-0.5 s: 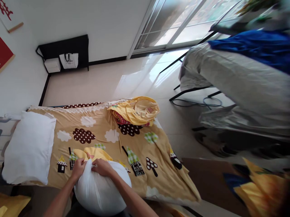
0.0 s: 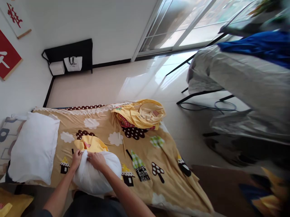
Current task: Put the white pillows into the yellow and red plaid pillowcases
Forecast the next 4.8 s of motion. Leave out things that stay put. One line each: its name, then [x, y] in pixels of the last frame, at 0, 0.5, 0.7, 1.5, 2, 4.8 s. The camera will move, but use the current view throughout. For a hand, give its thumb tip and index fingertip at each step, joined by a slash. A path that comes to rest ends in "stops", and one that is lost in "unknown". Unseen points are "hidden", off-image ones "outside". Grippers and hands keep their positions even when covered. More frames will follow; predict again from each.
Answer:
white pillow: [97, 173] [99, 175] [101, 181] [100, 179] [101, 183] [95, 172]
yellow rabbit-print pillowcase: [91, 145] [89, 148] [90, 151] [92, 151] stops
left hand: [82, 152]/[82, 156] [85, 168]/[85, 160] [84, 170]/[85, 164] [94, 162]/[94, 163] [91, 161]/[90, 163] [87, 157]/[87, 156]
right hand: [87, 159]/[88, 159] [90, 159]/[91, 160] [99, 165]/[99, 155] [100, 162]/[97, 164] [108, 188]/[105, 171] [87, 187]/[82, 183]

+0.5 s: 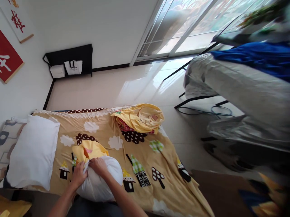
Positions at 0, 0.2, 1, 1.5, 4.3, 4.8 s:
white pillow: [100, 180] [101, 186] [101, 184] [102, 188] [96, 177] [97, 171]
yellow rabbit-print pillowcase: [90, 151] [90, 154] [93, 155] [92, 156] [94, 155] [97, 152]
left hand: [85, 172]/[85, 163] [84, 174]/[85, 167] [94, 165]/[94, 167] [91, 165]/[91, 167] [87, 160]/[87, 160] [84, 164]/[85, 165]
right hand: [90, 163]/[91, 164] [99, 169]/[99, 159] [100, 166]/[97, 168] [108, 192]/[106, 175] [88, 192]/[83, 188] [94, 196]/[84, 175]

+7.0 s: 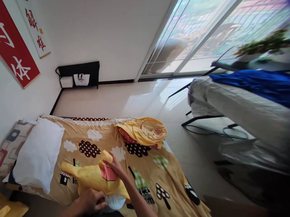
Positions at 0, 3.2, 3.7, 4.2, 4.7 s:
white pillow: [105, 188] [95, 174] [94, 182] [100, 179] [96, 171]
yellow rabbit-print pillowcase: [96, 178] [94, 167] [94, 173] [99, 172] [94, 166]
left hand: [102, 204]/[102, 200] [67, 163]/[66, 167] [67, 158]/[68, 162] [64, 161]/[68, 163] [85, 174]/[85, 166]
right hand: [106, 158]/[107, 152] [124, 177]/[129, 183] unknown

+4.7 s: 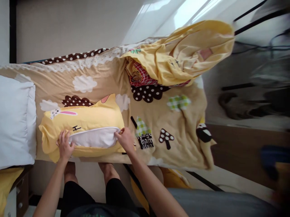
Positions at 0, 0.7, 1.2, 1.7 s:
white pillow: [86, 134] [87, 140] [83, 143] [79, 137]
yellow rabbit-print pillowcase: [83, 128] [86, 133] [83, 135] [77, 132]
left hand: [72, 142]/[70, 132] [50, 145]/[56, 134] [46, 143]/[49, 133] [59, 143]/[62, 133]
right hand: [117, 132]/[120, 130] [128, 136]/[123, 132] [121, 138]/[115, 134] [113, 134]/[109, 133]

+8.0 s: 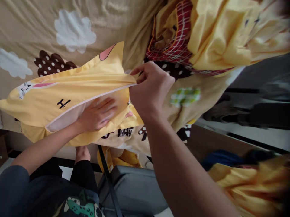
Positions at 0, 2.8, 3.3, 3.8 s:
white pillow: [77, 112] [105, 138] [62, 86] [49, 111]
yellow rabbit-print pillowcase: [75, 99] [116, 136] [69, 83] [60, 102]
right hand: [133, 84]/[130, 77] [161, 195]/[149, 204] [98, 107]/[97, 108] [86, 132]/[84, 135]

